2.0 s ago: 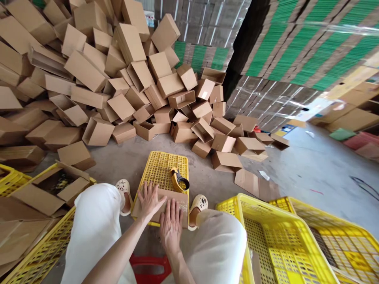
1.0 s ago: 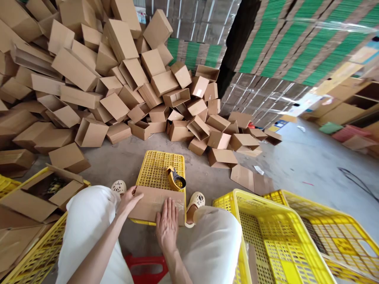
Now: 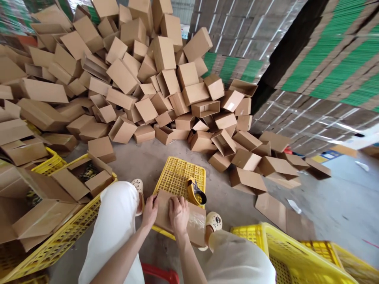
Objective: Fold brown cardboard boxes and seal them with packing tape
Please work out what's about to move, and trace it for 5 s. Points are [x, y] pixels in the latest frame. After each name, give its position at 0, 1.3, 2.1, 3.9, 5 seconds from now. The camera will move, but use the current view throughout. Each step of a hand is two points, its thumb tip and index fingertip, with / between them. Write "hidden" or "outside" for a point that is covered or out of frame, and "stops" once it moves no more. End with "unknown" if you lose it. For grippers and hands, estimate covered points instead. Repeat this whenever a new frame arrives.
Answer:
right hand: [174, 200]/[172, 200] [158, 218]/[162, 203] [199, 218]/[197, 218] [203, 220]/[202, 219] unknown

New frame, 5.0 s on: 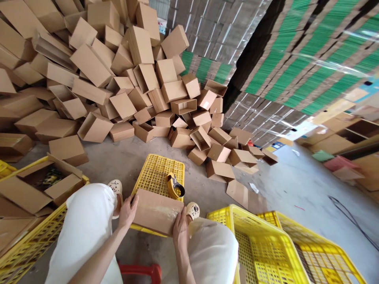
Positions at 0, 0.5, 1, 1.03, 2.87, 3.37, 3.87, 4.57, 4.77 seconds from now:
taped brown cardboard box: [158, 212] [157, 212] [157, 213] [157, 213] [156, 213] [160, 217] [166, 216] [180, 222] [180, 222]
left hand: [136, 196]/[137, 197] [136, 196]/[137, 197] [137, 196]/[137, 198] [137, 196]/[137, 198] [140, 196]/[136, 193] [143, 199]/[143, 200] [162, 200]/[156, 191] [181, 207]/[173, 196] [180, 204]/[173, 194]

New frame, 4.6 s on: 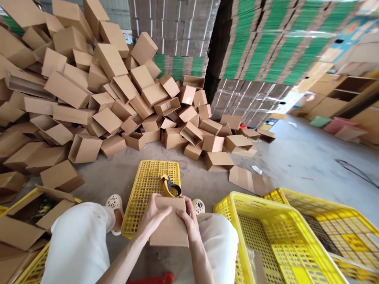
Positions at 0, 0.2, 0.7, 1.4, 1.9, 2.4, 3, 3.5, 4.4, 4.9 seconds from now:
left hand: [169, 206]/[161, 197] [169, 203]/[162, 195] [169, 209]/[162, 191] [168, 210]/[162, 191] [169, 210]/[158, 189] [167, 220]/[154, 198] [168, 219]/[154, 195] [171, 208]/[157, 188] [159, 216]/[156, 202] [158, 199]/[161, 190]
right hand: [180, 209]/[180, 199] [181, 208]/[181, 200] [182, 210]/[182, 200] [182, 211]/[182, 201] [183, 211]/[183, 201] [183, 211]/[183, 201] [184, 211]/[184, 202] [183, 211]/[184, 201] [186, 203]/[182, 202] [184, 202]/[181, 200]

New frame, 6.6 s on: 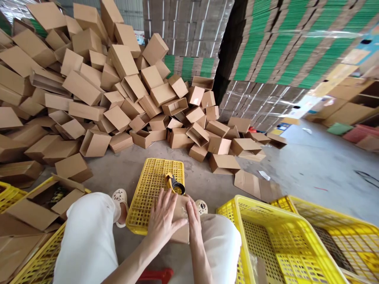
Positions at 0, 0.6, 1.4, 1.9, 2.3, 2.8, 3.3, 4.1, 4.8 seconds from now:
taped brown cardboard box: [176, 219] [170, 216] [179, 222] [157, 209] [156, 208] [156, 207] [158, 208] [161, 187] [158, 185]
left hand: [185, 216]/[178, 194] [163, 199]/[159, 187] [159, 212]/[160, 214] unknown
right hand: [189, 201]/[187, 195] [182, 205]/[188, 194] [203, 212]/[203, 203] [183, 199]/[178, 199] [174, 201]/[182, 196] [153, 209]/[154, 196] [177, 204]/[184, 196] [176, 184]/[179, 179] unknown

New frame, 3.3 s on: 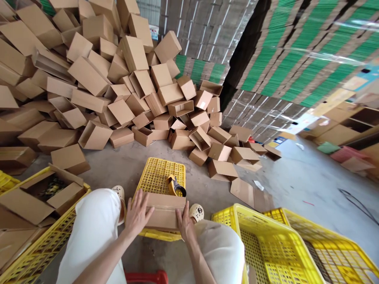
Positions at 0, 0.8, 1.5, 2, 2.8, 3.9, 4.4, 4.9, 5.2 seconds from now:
taped brown cardboard box: [162, 211] [164, 189] [162, 187] [163, 187] [165, 188] [162, 192] [164, 199] stops
left hand: [151, 205]/[148, 192] [154, 185]/[148, 174] [169, 198]/[167, 181] unknown
right hand: [180, 208]/[187, 201] [181, 188]/[183, 183] unknown

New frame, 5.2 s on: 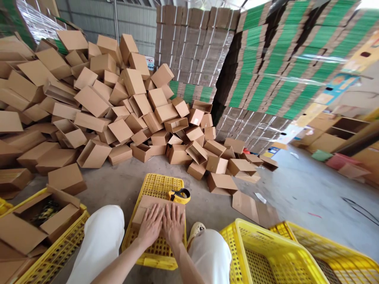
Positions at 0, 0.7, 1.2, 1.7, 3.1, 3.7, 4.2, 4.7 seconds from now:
taped brown cardboard box: [159, 218] [160, 216] [160, 216] [161, 216] [161, 215] [176, 229] [179, 232] [169, 221]
left hand: [158, 220]/[163, 208] [154, 214]/[151, 201] [155, 218]/[159, 207] [149, 216]/[147, 204] [144, 207]/[145, 197] [169, 221]/[177, 208] [175, 227]/[165, 205] [164, 226]/[158, 199]
right hand: [164, 217]/[166, 205] [172, 218]/[177, 208] [161, 221]/[164, 209] [168, 226]/[172, 214] [174, 222]/[185, 213] [181, 213]/[189, 199] [190, 231]/[198, 217] [174, 226]/[189, 206]

